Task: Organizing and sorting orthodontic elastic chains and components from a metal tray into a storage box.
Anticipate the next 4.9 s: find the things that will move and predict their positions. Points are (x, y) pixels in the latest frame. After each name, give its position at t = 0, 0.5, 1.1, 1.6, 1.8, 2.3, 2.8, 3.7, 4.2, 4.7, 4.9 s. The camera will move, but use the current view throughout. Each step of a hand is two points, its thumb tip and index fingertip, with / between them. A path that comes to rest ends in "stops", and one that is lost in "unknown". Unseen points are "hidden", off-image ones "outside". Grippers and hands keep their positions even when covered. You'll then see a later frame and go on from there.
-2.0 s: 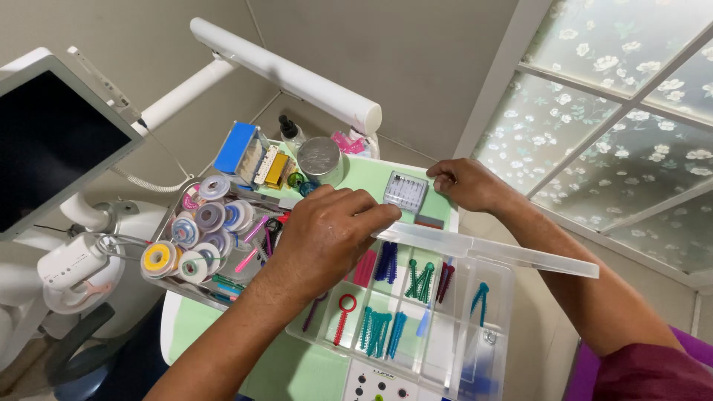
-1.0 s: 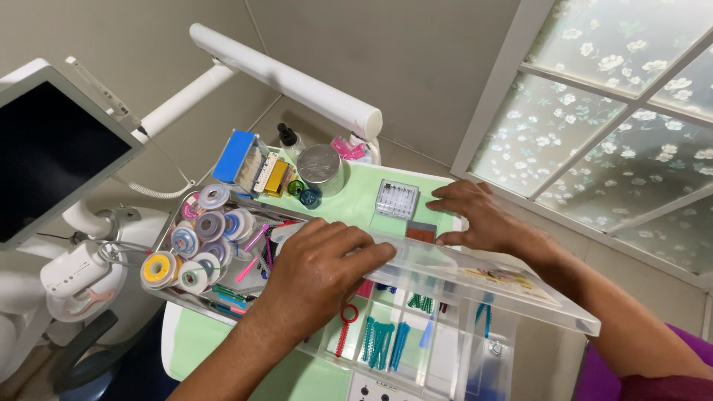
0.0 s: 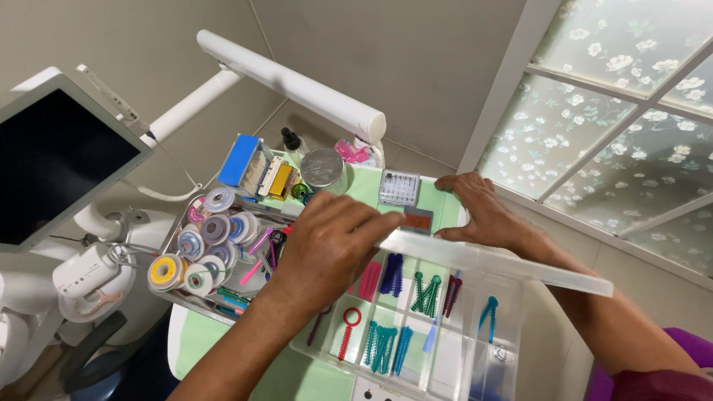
clear hinged storage box lid: (468, 256) (442, 189) (439, 193) (433, 194) stops
left hand: (382, 240)/(397, 218) (423, 149)/(427, 117) (417, 143)/(413, 110) (333, 222)/(333, 193) (264, 263)/(263, 243) (230, 271)/(241, 260) (250, 250)/(246, 235) (252, 251)/(251, 243) (259, 246)/(257, 238) (257, 240)/(255, 219) (262, 238)/(257, 215)
right hand: (440, 240)/(440, 189) (560, 208)/(518, 194) (520, 209)/(515, 191) (523, 201)/(515, 194) (540, 208)/(541, 201) (358, 295)/(360, 287) (282, 288)/(294, 285) (298, 303)/(309, 299) (475, 351)/(482, 353) (429, 343)/(432, 344) (441, 341)/(446, 343)

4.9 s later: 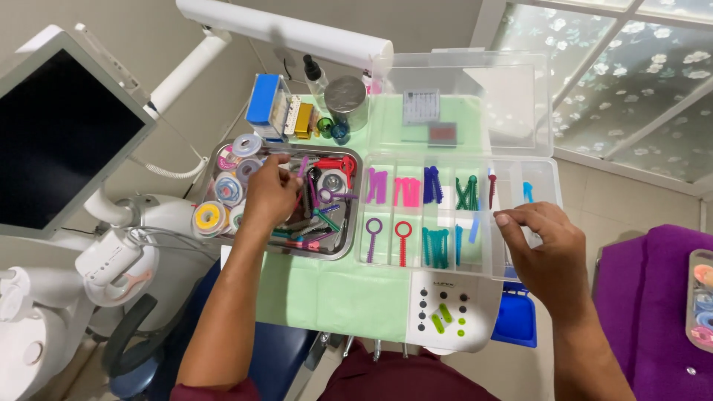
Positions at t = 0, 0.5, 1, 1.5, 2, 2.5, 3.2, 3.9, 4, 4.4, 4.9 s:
light magenta ligature stick: (302, 168) (379, 165) (384, 182) (373, 183) stops
purple ring-ended ligature stick: (340, 196) (340, 196) (340, 196) (340, 196) (342, 196) (379, 244) (368, 247) (362, 248) stops
left hand: (299, 179)/(289, 159) (378, 177)/(374, 175) (382, 181)/(377, 172) (294, 211)/(291, 202) (326, 202)/(325, 192) (370, 229)/(374, 227) (373, 225)/(369, 223) (280, 196)/(284, 183) (271, 209)/(276, 201) (287, 231)/(300, 213) (315, 226)/(315, 219)
right hand: (500, 216)/(504, 218) (505, 214)/(507, 215) (506, 217)/(507, 215) (457, 229)/(462, 226) (473, 229)/(477, 228) (489, 230)/(494, 234) (493, 231)/(500, 234) (474, 234)/(479, 236) (463, 236)/(467, 236) (437, 235)/(441, 235) (498, 234)/(502, 237)

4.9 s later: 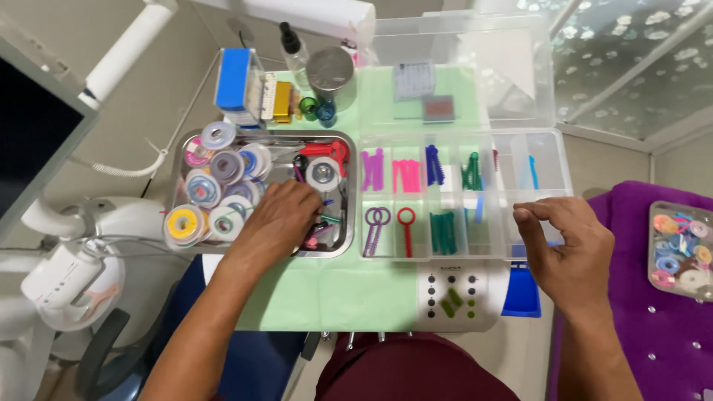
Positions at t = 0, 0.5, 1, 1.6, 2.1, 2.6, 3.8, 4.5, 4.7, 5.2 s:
green ligature stick: (328, 218) (457, 174) (475, 174) (454, 175) (454, 175) (454, 175) (454, 175) (454, 175) (454, 175) hidden
dark green ligature stick: hidden hidden hidden hidden (244, 235) (244, 235) (233, 226) (349, 195) (433, 165) (457, 175)
left hand: (316, 217)/(315, 209) (435, 177)/(436, 166) (459, 165)/(465, 169) (420, 171)/(422, 164) (222, 254)/(218, 249) (238, 253)/(233, 245) (218, 238)/(218, 217) (333, 185)/(338, 170) (430, 138)/(437, 124) (463, 151)/(473, 141)
right hand: (519, 208)/(523, 210) (557, 211)/(557, 208) (555, 200)/(555, 196) (540, 203)/(541, 197) (479, 240)/(482, 242) (471, 270)/(508, 244) (468, 257)/(499, 234) (470, 260)/(503, 235) (468, 263)/(498, 239) (466, 269)/(493, 241)

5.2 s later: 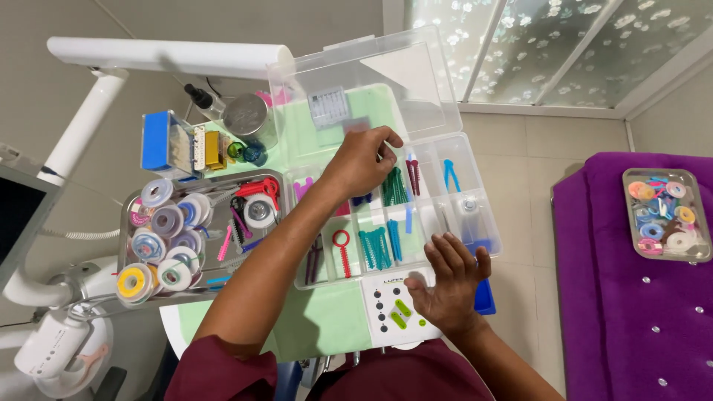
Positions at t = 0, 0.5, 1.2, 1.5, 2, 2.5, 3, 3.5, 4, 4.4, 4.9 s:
black ring-ended ligature sticks: (237, 213) (237, 213) (237, 213) (237, 213) (231, 201) (233, 205) (259, 188) (318, 174) (448, 203) (444, 238) (440, 230)
short black ligature stick: hidden hidden hidden hidden hidden hidden (237, 209) (234, 205) (238, 208) (245, 197) (366, 191)
dark magenta ligature stick: (241, 223) (241, 223) (241, 223) (241, 223) (226, 211) (226, 217) (217, 222) hidden hidden hidden (224, 227)
left hand: (389, 160)/(398, 149) (357, 156)/(366, 147) (221, 229)/(213, 219) (243, 226)/(214, 202) (233, 221)/(223, 203) (233, 233)/(231, 213) (222, 230)/(218, 207) (234, 221)/(224, 199) (236, 224)/(232, 210) (245, 208)/(239, 204) (364, 209)/(357, 199)
right hand: (408, 275)/(429, 243) (406, 273)/(425, 243) (404, 268)/(431, 239) (382, 270)/(405, 239) (275, 245)/(276, 230) (231, 214)/(230, 193) (250, 198)/(254, 188) (314, 178)/(312, 172) (452, 195)/(445, 192) (443, 232)/(435, 226) (450, 225)/(445, 225)

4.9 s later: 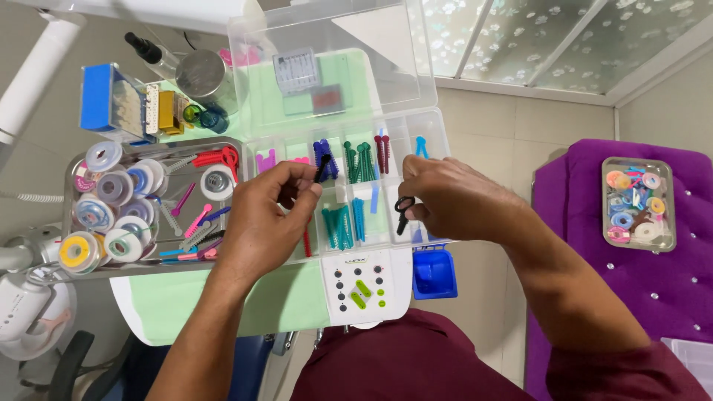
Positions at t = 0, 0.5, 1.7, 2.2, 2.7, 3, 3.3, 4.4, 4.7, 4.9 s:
short black ligature stick: (322, 168) (362, 185) (404, 215) (396, 213) stops
red ring-ended ligature stick: (215, 157) (215, 157) (215, 157) (215, 157) (215, 157) (215, 157) (215, 157) (214, 152) (212, 153) (186, 144)
left hand: (318, 188)/(313, 176) (356, 204)/(356, 183) (295, 202)/(286, 175) (129, 219)/(123, 208) (140, 225)/(133, 215) (159, 172)/(161, 160) (187, 168)/(185, 164) (186, 161)/(194, 157) (188, 165)/(190, 162) (171, 160)/(166, 159)
right hand: (411, 209)/(406, 209) (413, 183)/(405, 173) (401, 195)/(403, 193) (390, 188)/(391, 182) (312, 221)/(309, 209) (294, 231)/(301, 219) (301, 229)/(308, 218) (310, 227)/(315, 216) stops

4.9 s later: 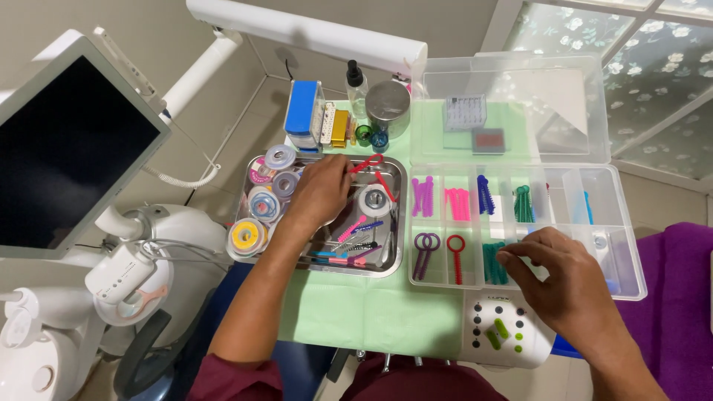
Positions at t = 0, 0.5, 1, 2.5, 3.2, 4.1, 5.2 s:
dark magenta ligature stick: (344, 211) (344, 211) (344, 211) (344, 211) (344, 211) (355, 200) (504, 221)
red ring-ended ligature stick: (367, 164) (444, 200) (524, 199) (476, 261) stops
short red ligature stick: (358, 168) (434, 214) (422, 210) (470, 236) (473, 268) stops
left hand: (352, 176)/(346, 173) (434, 224)/(433, 222) (411, 223)/(413, 216) (464, 233)/(458, 216) (354, 220)/(342, 208) (352, 206)/(348, 201) (488, 223)/(488, 212)
right hand: (504, 260)/(508, 251) (477, 204)/(472, 194) (545, 189)/(536, 191) (478, 247)/(469, 225) (482, 246)/(474, 245) (495, 246)/(494, 241) (516, 231)/(512, 216)

